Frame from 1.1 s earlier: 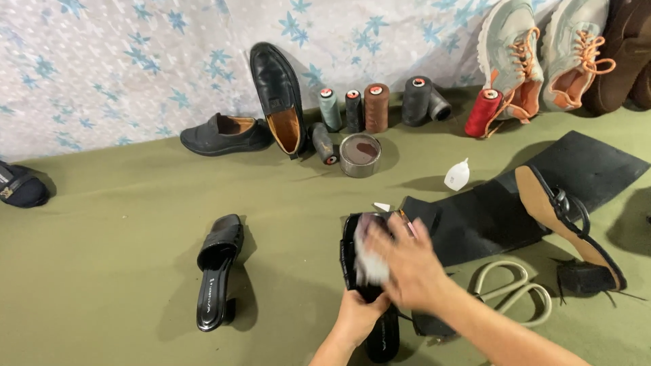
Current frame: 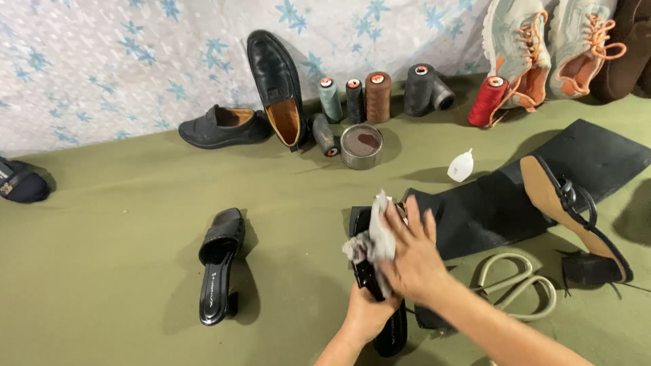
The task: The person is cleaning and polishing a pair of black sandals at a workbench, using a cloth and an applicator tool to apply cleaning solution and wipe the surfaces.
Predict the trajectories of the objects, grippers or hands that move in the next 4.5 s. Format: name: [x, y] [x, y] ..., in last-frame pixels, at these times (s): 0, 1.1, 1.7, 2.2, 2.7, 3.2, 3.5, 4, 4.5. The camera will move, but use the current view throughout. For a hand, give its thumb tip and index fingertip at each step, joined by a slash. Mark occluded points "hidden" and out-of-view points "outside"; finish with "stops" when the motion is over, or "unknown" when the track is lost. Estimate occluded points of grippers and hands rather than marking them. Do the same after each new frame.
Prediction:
glossy black heeled sandal: [374, 282] [362, 288] [355, 276] [388, 339] [382, 285] [360, 267] [360, 265] [354, 265] [346, 253]
gray cleaning cloth: [374, 242] [405, 289] [370, 333] [396, 258] [402, 231] [431, 279] [439, 282] [407, 277] [376, 282]
left hand: [396, 287]/[388, 263] [338, 271]/[382, 274] [335, 246]/[365, 246] [365, 257]/[399, 272] [371, 258]/[388, 259] [346, 226]/[381, 234] [331, 228]/[373, 228] [371, 275]/[357, 253] [370, 273]/[355, 252]
right hand: [375, 266]/[377, 220] [428, 307]/[421, 287] [377, 355]/[372, 347] [380, 319]/[377, 280] [414, 268]/[400, 245] [440, 293]/[440, 297] [447, 297]/[449, 298] [424, 304]/[414, 280] [380, 301]/[372, 297]

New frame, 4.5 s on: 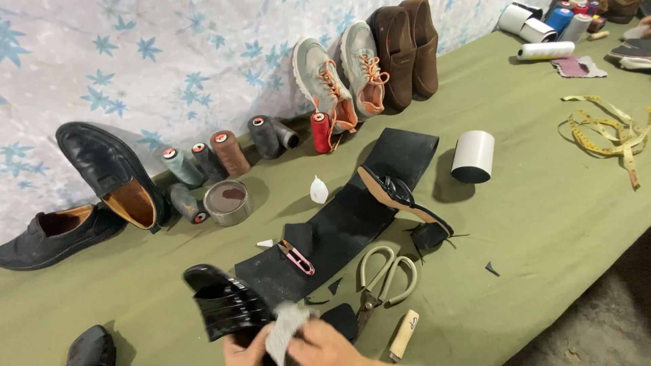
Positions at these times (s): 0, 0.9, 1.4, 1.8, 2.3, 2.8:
glossy black heeled sandal: [242, 315] [237, 326] [263, 323] [270, 330] [269, 332] [213, 357]
gray cleaning cloth: [286, 328] [289, 360] [301, 329] [305, 331] [311, 303] [313, 312]
left hand: [271, 324]/[253, 308] [259, 325]/[242, 311] [266, 321]/[265, 310] [260, 304]/[278, 291] [257, 302]/[280, 291] [201, 336]/[226, 314]
right hand: [282, 349]/[278, 348] outside [297, 351]/[294, 339] [298, 360]/[293, 356] [312, 339]/[302, 325] [395, 297]/[371, 281]

